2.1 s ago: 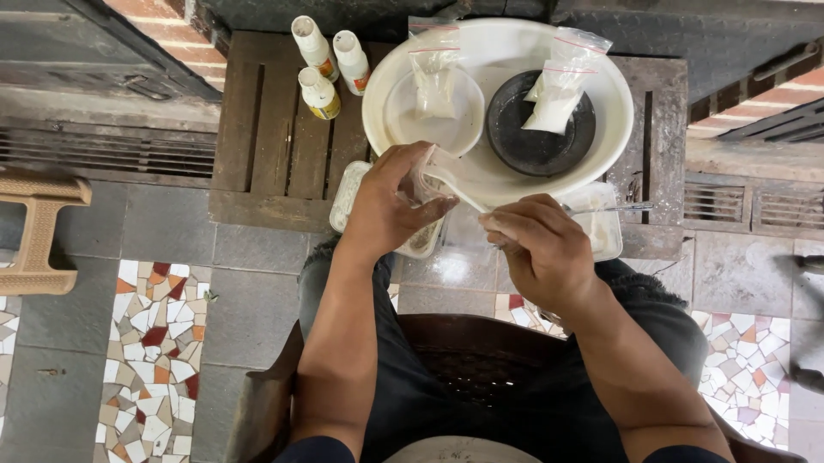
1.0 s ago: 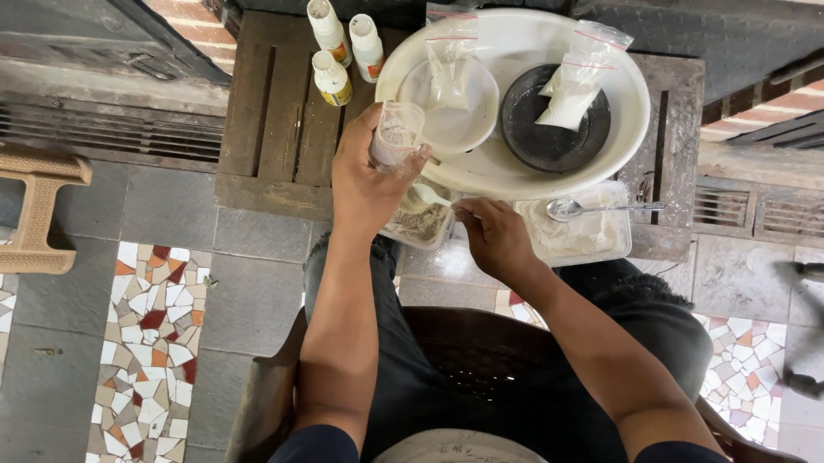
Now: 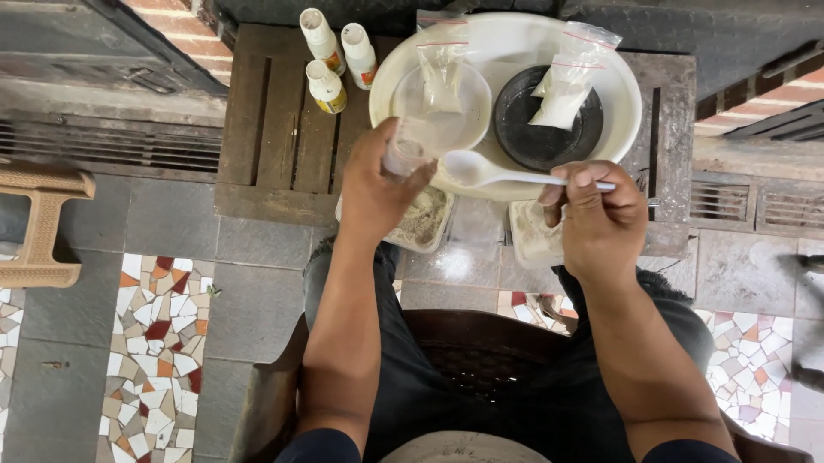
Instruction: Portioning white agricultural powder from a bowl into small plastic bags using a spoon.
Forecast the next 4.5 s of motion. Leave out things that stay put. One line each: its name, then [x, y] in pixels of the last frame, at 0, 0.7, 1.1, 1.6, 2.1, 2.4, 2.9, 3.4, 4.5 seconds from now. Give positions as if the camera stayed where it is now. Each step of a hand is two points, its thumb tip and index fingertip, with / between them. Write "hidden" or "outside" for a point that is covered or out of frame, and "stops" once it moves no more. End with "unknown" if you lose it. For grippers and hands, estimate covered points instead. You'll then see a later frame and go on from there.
white plastic spoon: [515, 176] [484, 185] [438, 214] [439, 210] [443, 203] [468, 195] [518, 176] [485, 186] hidden
small clear zip bag: [409, 148] [434, 165] [384, 138] [382, 136] [378, 135] [380, 135] [433, 165] [434, 164] [490, 187]
left hand: [436, 164]/[405, 121] [452, 188]/[432, 141] [417, 151]/[375, 113] [423, 149]/[375, 109] [419, 148]/[368, 106] [419, 145]/[372, 108] [457, 191]/[435, 140] [453, 191]/[431, 140] [508, 212]/[486, 159]
right hand: [588, 171]/[561, 180] [523, 215]/[506, 215] [459, 221]/[457, 226] [454, 216]/[452, 219] [471, 200]/[464, 205] [513, 185]/[498, 192] [583, 180]/[558, 182] [525, 226]/[514, 225] [490, 219]/[496, 194]

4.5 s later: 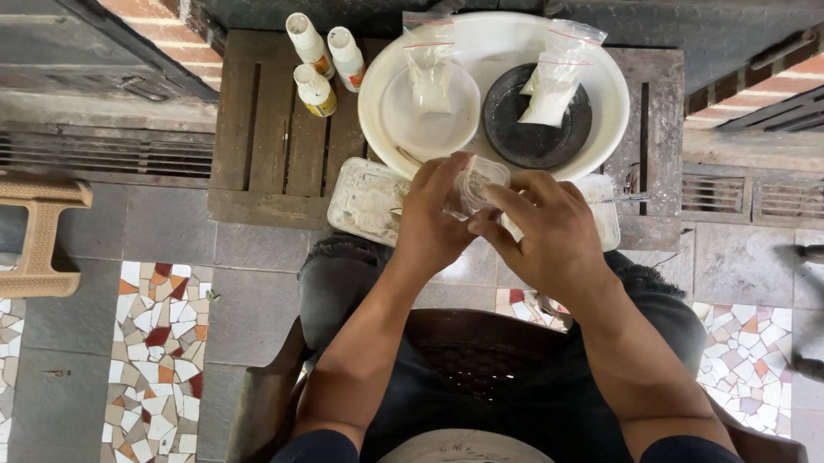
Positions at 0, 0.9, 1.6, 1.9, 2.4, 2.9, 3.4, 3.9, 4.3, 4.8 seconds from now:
small clear zip bag: [476, 185] [503, 185] [503, 189] [504, 190] [503, 173] [433, 104] stops
left hand: [496, 209]/[472, 157] [516, 241]/[478, 154] [486, 194]/[492, 173] [485, 201]/[485, 174] [368, 133]/[381, 135] [346, 133]/[352, 136] [352, 135]/[356, 143] [301, 132]/[368, 104] [301, 137]/[376, 100] [313, 138]/[398, 107]
right hand: [477, 217]/[483, 192] [521, 204]/[530, 207] [523, 196]/[541, 188] [533, 187]/[542, 197] [517, 156]/[518, 167] [448, 92]/[453, 104] [441, 77]/[442, 82] [410, 146]/[391, 115] [494, 108]/[534, 98] [375, 243]/[339, 187]

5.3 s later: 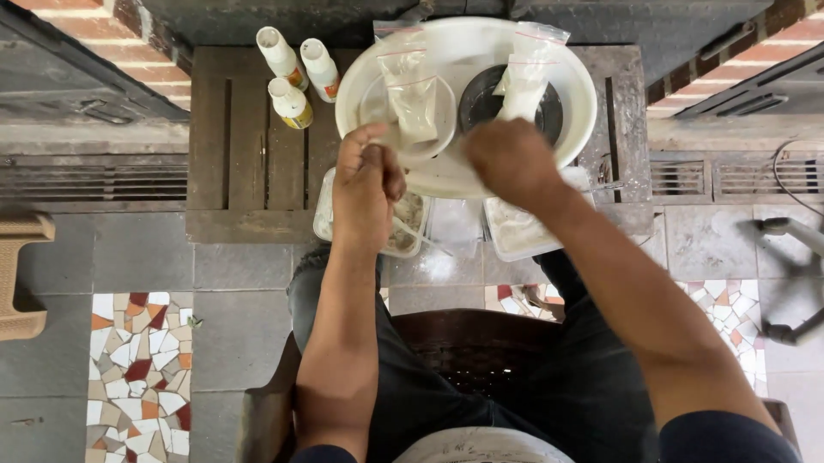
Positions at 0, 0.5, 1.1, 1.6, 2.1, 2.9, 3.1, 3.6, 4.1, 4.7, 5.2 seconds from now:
small clear zip bag: hidden hidden hidden hidden hidden [458, 214] [467, 209] [543, 193] [503, 185] [487, 195] [486, 207]
left hand: [373, 151]/[381, 127] [377, 142]/[396, 138] [383, 143]/[397, 144] [385, 143]/[401, 146] [466, 231]/[463, 262] [470, 269]/[457, 258] [468, 270]/[454, 268] [524, 294]/[480, 229] [547, 239]/[505, 133] [534, 228]/[499, 138] [497, 207]/[500, 158]
right hand: [477, 150]/[482, 151] [447, 269]/[450, 225] [454, 268]/[457, 224] [464, 244]/[462, 231] [468, 230]/[478, 237] [487, 211]/[491, 221] [497, 203]/[492, 210] [557, 188]/[553, 169] [517, 189]/[496, 189] [497, 204]/[479, 200] [481, 235]/[494, 203]

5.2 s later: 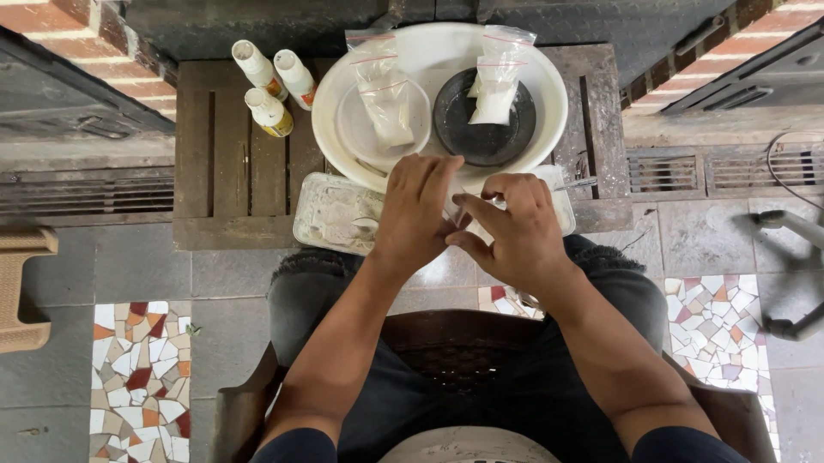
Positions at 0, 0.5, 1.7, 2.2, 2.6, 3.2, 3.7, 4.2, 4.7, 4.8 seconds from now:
small clear zip bag: [452, 206] [458, 197] [456, 197] [459, 195] [458, 203] [465, 200] [472, 203] [461, 195] stops
metal spoon: [565, 186] [565, 186] [565, 186] [565, 186] [565, 186] [565, 186] [565, 186] [546, 190] [553, 194] [566, 191]
left hand: [465, 205]/[463, 158] [479, 221]/[457, 153] [467, 214]/[468, 169] [477, 217]/[468, 169] [480, 220]/[476, 176] [483, 225]/[474, 178] [496, 233]/[475, 180] [488, 230]/[467, 177] [485, 214]/[472, 170] [488, 215]/[476, 176]
right hand: [448, 233]/[459, 202] [474, 210]/[475, 214] [454, 230]/[441, 196] [465, 226]/[463, 197] [455, 234]/[451, 203] [473, 229]/[469, 201] [576, 180]/[619, 153] [570, 176]/[574, 180] [573, 180]/[557, 186] [586, 185]/[572, 188]

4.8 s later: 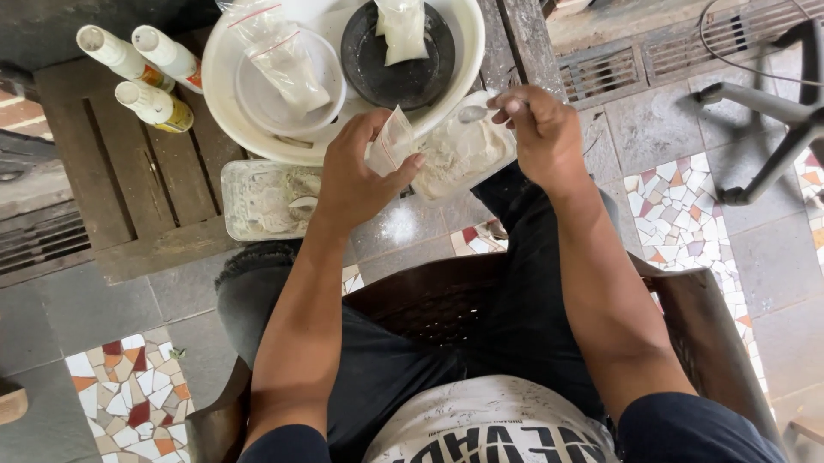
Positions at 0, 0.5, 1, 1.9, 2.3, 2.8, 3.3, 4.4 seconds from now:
small clear zip bag: [391, 143] [469, 215] [474, 234] [473, 233] [474, 232] [473, 232] [473, 232] [441, 191]
metal spoon: [491, 111] [482, 126] [476, 131] [466, 138] [440, 162] [459, 162] [474, 132] [507, 116]
left hand: [419, 157]/[397, 118] [492, 236]/[481, 194] [491, 254]/[477, 221] [490, 251]/[479, 218] [486, 250]/[476, 220] [485, 253]/[476, 220] [486, 255]/[477, 220] [467, 228]/[455, 169]
right hand: [513, 99]/[501, 106] [491, 130]/[493, 126] [489, 144]/[488, 136] [472, 138]/[470, 133] [447, 154]/[443, 154] [455, 156]/[450, 161] [481, 133]/[479, 134] [522, 95]/[504, 99]

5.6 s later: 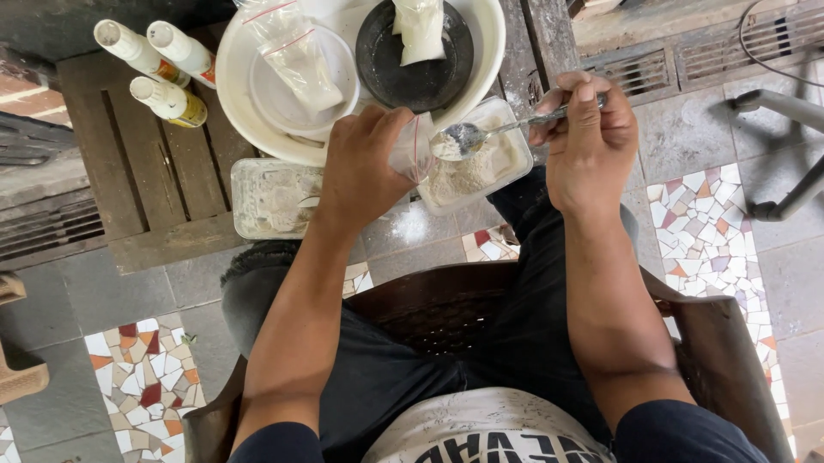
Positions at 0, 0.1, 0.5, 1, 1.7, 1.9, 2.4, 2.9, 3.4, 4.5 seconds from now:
metal spoon: [512, 125] [511, 125] [454, 152] [450, 149] [498, 127] [501, 123] [505, 117] [493, 127] [525, 113] [484, 125]
left hand: [421, 164]/[410, 123] [422, 166]/[412, 124] [436, 165]/[422, 122] [435, 179]/[416, 124] [436, 158]/[405, 122] [434, 160]/[403, 119] [430, 160]/[407, 123] [437, 162]/[412, 121] [413, 156]/[399, 136] [418, 163]/[405, 133]
right hand: [586, 91]/[566, 90] [582, 91]/[563, 89] [467, 151]/[454, 144] [477, 153]/[464, 148] [528, 94]/[511, 94] [533, 90]/[516, 90] [533, 91]/[516, 88] [519, 98]/[504, 99] [571, 70]/[556, 71] [555, 115]/[528, 123]

